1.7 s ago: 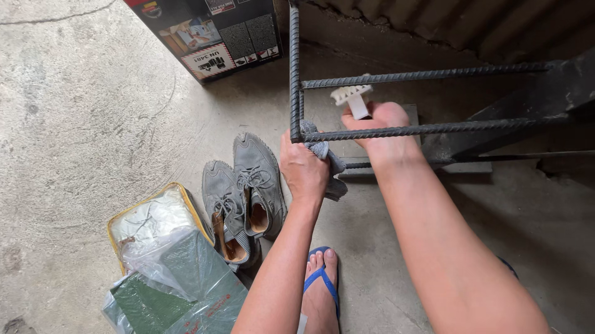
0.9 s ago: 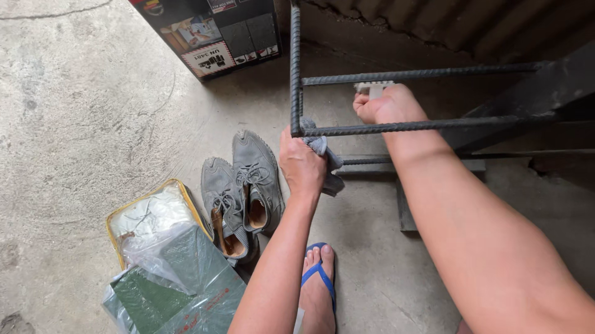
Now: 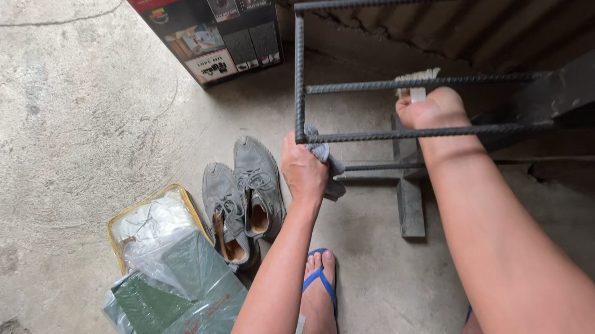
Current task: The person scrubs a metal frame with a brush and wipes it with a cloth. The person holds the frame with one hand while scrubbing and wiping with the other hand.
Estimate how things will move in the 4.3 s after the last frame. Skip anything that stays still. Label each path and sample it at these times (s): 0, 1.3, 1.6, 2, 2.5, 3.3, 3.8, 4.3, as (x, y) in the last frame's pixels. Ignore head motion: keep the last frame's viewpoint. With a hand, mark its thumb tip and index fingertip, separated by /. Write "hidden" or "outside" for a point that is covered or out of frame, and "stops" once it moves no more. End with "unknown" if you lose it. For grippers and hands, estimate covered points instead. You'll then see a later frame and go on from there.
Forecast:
white scrub brush: (417, 83) (383, 103) (418, 66) (462, 42) (360, 138) (338, 187) (434, 168) (442, 234)
gray cloth: (326, 164) (322, 163) (323, 164) (327, 163) (291, 160) (296, 185) (362, 157) (389, 235)
left hand: (305, 146)/(304, 135) (315, 146)/(308, 138) (314, 145)/(308, 138) (308, 144)/(305, 131) (282, 138)/(250, 130) (294, 158)/(265, 140) (370, 153)/(352, 127) (386, 214)/(377, 207)
right hand: (422, 90)/(419, 78) (418, 86)/(408, 92) (438, 57)/(428, 64) (465, 32)/(455, 38) (359, 113)/(357, 130) (341, 178)/(342, 189) (419, 192)/(422, 175) (431, 251)/(431, 237)

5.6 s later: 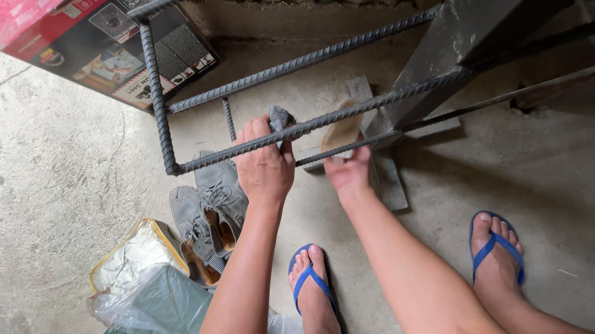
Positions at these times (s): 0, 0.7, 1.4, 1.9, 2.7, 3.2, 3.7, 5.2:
white scrub brush: (342, 132) (358, 145) (357, 116) (359, 93) (360, 106) (365, 114) (367, 213) (429, 119)
gray cloth: (280, 120) (282, 121) (279, 118) (280, 117) (281, 115) (284, 126) (282, 116) (280, 102)
left hand: (289, 132)/(271, 116) (291, 128)/(270, 119) (287, 127)/(268, 117) (287, 130)/(270, 117) (287, 130)/(269, 116) (288, 128)/(269, 121) (285, 133)/(269, 120) (299, 103)/(277, 107)
right hand: (359, 133)/(349, 123) (372, 144)/(361, 135) (368, 116)/(362, 111) (373, 111)/(363, 103) (369, 118)/(363, 111) (367, 119)/(360, 112) (383, 208)/(371, 182) (429, 148)/(426, 133)

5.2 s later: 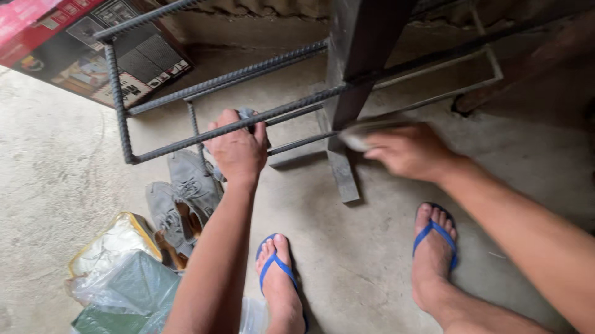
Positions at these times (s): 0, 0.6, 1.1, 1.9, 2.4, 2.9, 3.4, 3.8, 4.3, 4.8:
white scrub brush: (372, 133) (435, 137) (326, 112) (387, 158) (403, 141) (437, 134) (469, 129) (470, 135) (484, 127) (478, 128)
gray cloth: (248, 119) (251, 118) (252, 123) (257, 120) (281, 112) (243, 163) stops
left hand: (265, 120)/(246, 124) (262, 119)/(246, 126) (264, 120)/(246, 126) (268, 122)/(251, 125) (286, 116)/(273, 107) (282, 122)/(268, 111) (285, 125)/(273, 107) (286, 127)/(277, 116) (285, 130)/(279, 115) (283, 127)/(276, 110)
right hand: (373, 157)/(370, 144) (424, 159)/(432, 146) (311, 131)/(315, 123) (392, 178)/(389, 164) (402, 153)/(406, 151) (433, 139)/(435, 137) (452, 128)/(451, 126) (462, 138)/(462, 140) (476, 123)/(477, 127) (477, 124)/(477, 132)

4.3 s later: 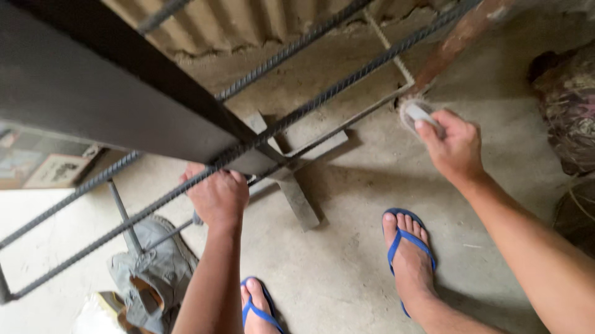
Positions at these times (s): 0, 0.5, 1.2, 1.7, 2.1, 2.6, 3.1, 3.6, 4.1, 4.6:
white scrub brush: (420, 118) (416, 120) (288, 177) (296, 180) (366, 133) (327, 123) (308, 139) (300, 151) (360, 106) (338, 120)
gray cloth: (198, 217) (198, 217) (250, 186) (244, 186) (216, 184) (250, 173) stops
left hand: (228, 170)/(219, 156) (227, 166)/(214, 152) (244, 192)/(235, 178) (263, 193)/(226, 187) (245, 195)/(206, 180) (275, 181)/(235, 173) (275, 178)/(232, 168) (276, 180)/(232, 173) (274, 181)/(231, 178) (275, 179)/(232, 181)
right hand: (411, 116)/(415, 118) (413, 117)/(416, 123) (300, 202)/(304, 201) (303, 204)/(306, 197) (371, 139)/(373, 128) (321, 113)/(323, 104) (288, 115)/(295, 111) (285, 133)/(297, 128) (347, 89)/(355, 94) (334, 102)/(347, 109)

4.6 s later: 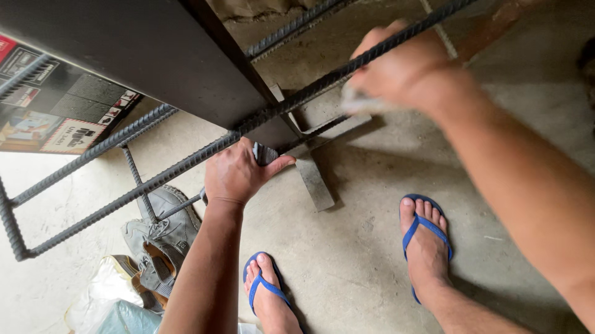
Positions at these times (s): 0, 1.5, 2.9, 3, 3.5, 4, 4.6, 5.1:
white scrub brush: (367, 100) (333, 121) (484, 42) (468, 42) (434, 65) (429, 88) (450, 116) (432, 66)
left hand: (293, 159)/(248, 159) (292, 163)/(249, 168) (290, 163)/(247, 171) (292, 161)/(248, 168) (291, 165)/(250, 171) (288, 161)/(249, 161) (288, 161)/(244, 172) (292, 163)/(247, 171)
right hand: (365, 80)/(378, 88) (324, 103)/(334, 101) (487, 28)/(491, 13) (498, 10)/outside (451, 89)/(449, 88) (439, 106)/(440, 99) (461, 105)/(459, 99) (442, 66)/(433, 59)

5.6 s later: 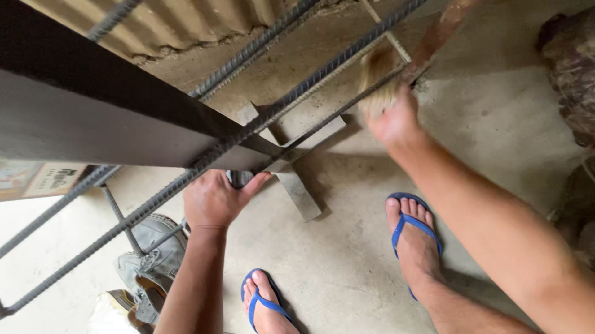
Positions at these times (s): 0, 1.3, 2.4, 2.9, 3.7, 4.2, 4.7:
white scrub brush: (379, 82) (320, 120) (390, 74) (392, 84) (386, 81) (388, 83) (404, 76)
left hand: (266, 179)/(226, 193) (267, 171)/(233, 180) (263, 172)/(231, 181) (264, 171)/(232, 180) (262, 176)/(229, 191) stops
right hand: (394, 81)/(380, 71) (324, 129)/(316, 129) (396, 73)/(378, 67) (408, 76)/(388, 67) (378, 65)/(373, 53) (377, 61)/(379, 51) (386, 59)/(388, 47)

